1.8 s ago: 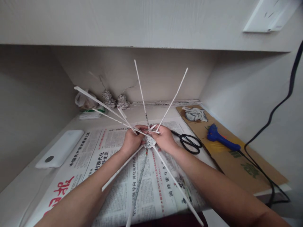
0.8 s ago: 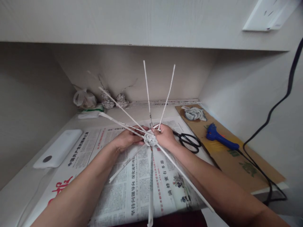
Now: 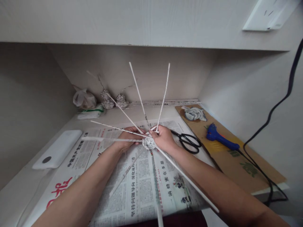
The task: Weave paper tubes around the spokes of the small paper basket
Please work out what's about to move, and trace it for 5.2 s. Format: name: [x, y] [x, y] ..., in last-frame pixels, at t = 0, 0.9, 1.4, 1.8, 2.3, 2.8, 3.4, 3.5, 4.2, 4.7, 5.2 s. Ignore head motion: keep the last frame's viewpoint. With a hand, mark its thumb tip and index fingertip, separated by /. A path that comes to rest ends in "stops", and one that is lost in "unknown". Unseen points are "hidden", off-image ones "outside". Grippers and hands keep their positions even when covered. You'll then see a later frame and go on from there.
left hand: [148, 136]/[146, 133] [149, 134]/[146, 129] [148, 131]/[145, 132] [147, 131]/[143, 132] [148, 129]/[144, 131] [146, 128]/[144, 131] [145, 129]/[145, 129] [144, 128]/[143, 130] [143, 128]/[143, 132] [148, 132]/[144, 134] [148, 131]/[144, 134]

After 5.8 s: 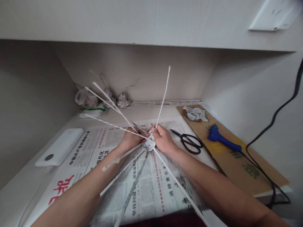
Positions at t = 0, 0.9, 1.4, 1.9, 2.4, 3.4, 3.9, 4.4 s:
small woven paper basket with spokes: [149, 144] [147, 140] [148, 141] [150, 140] [147, 139] [143, 136] stops
right hand: [152, 128]/[150, 132] [150, 130]/[149, 128] [150, 130]/[151, 131] [150, 128]/[152, 130] [149, 129]/[150, 125] [153, 125]/[151, 125] [155, 111]/[153, 110] [154, 106]/[153, 105]

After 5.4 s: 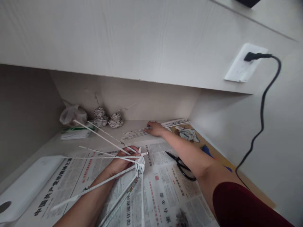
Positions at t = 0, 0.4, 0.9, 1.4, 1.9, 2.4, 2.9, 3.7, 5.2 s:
small woven paper basket with spokes: [140, 165] [140, 165] [140, 166] [141, 165] [140, 165] [140, 165] [141, 165] [142, 168] [149, 180]
blue hot glue gun: [208, 152] [208, 152] [208, 152] [208, 152] [208, 152] [208, 152] [208, 152] [208, 152] [210, 176]
left hand: [141, 155]/[137, 153] [142, 155]/[138, 154] [141, 155]/[137, 155] [142, 155]/[137, 154] [143, 158]/[138, 155] [142, 155]/[137, 154] [142, 155]/[137, 155] [143, 157]/[139, 155] [152, 167]/[148, 165]
right hand: [145, 130]/[147, 127] [146, 136]/[145, 131] [164, 130]/[162, 127] [172, 129]/[171, 125] [175, 132]/[172, 127] [172, 131]/[171, 125] [156, 133]/[149, 129] [155, 153]/[152, 151] [213, 192]/[216, 201]

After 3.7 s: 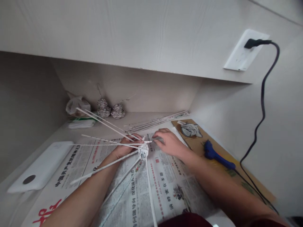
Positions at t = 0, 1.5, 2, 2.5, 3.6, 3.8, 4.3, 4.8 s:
small woven paper basket with spokes: [143, 151] [150, 160] [149, 159] [149, 160] [149, 162] [148, 163] [148, 157] [148, 157]
blue hot glue gun: [215, 155] [202, 154] [188, 154] [183, 155] [182, 161] [184, 163] [214, 154] [256, 170]
left hand: [145, 142]/[141, 141] [153, 149]/[149, 148] [151, 150]/[149, 147] [153, 151]/[151, 148] [155, 154]/[152, 152] [154, 154]/[151, 153] [152, 147]/[148, 146] [152, 148]/[149, 147]
right hand: [155, 140]/[153, 138] [204, 165]/[207, 174] [189, 167]/[180, 163] [186, 170]/[178, 163] [185, 172]/[183, 165] [188, 174]/[187, 168] [215, 161]/[214, 159] [263, 179]/[264, 184]

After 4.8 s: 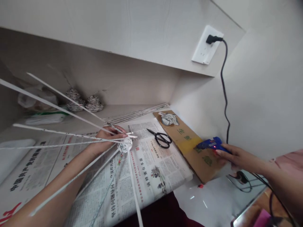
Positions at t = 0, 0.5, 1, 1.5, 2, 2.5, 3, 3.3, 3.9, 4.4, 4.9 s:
small woven paper basket with spokes: [125, 144] [125, 144] [123, 142] [123, 143] [123, 143] [121, 142] [118, 137] [118, 136] stops
blue hot glue gun: [213, 145] [206, 141] [193, 137] stops
single rolled paper tube: hidden hidden hidden hidden hidden hidden hidden [128, 105] [125, 94] [156, 95] [156, 96]
left hand: [129, 136]/[126, 136] [128, 135]/[126, 135] [126, 133]/[123, 133] [125, 134]/[122, 133] [125, 134]/[123, 134] [123, 133]/[121, 132] [119, 127]/[117, 128] [119, 127]/[117, 128] [118, 126]/[116, 127] stops
right hand: [216, 150]/[217, 154] [206, 143]/[206, 137] [186, 137]/[181, 138] [175, 125]/[169, 130] [177, 129]/[170, 136] [134, 117]/[135, 120] [113, 111]/[113, 110] [109, 108]/[108, 107] [98, 102]/[96, 103] [129, 114]/[126, 117] [130, 116]/[127, 119]

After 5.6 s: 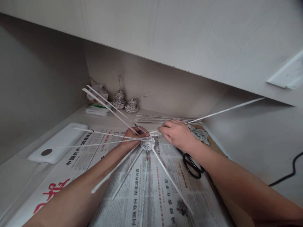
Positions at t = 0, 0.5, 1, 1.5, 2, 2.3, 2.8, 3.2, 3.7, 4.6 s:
small woven paper basket with spokes: [148, 143] [147, 143] [147, 144] [151, 143] [150, 139] stops
single rolled paper tube: [206, 116] [211, 118] [215, 121] [219, 121] [214, 126] [209, 131] [208, 137] [206, 129] [190, 139] [194, 140]
left hand: [151, 134]/[147, 134] [151, 135]/[148, 134] [151, 135]/[147, 135] [151, 134]/[148, 132] [148, 130]/[147, 128] [149, 131]/[148, 127] [148, 130]/[147, 127] [149, 129]/[148, 127] [147, 128]/[146, 126] [148, 130]/[146, 129]
right hand: [163, 131]/[161, 133] [160, 133]/[161, 135] [161, 131]/[159, 133] [159, 124]/[158, 124] [156, 123]/[155, 124] [152, 123]/[154, 124] [155, 121]/[156, 121] [155, 121]/[153, 121] [152, 121]/[149, 122] [151, 123]/[153, 121]

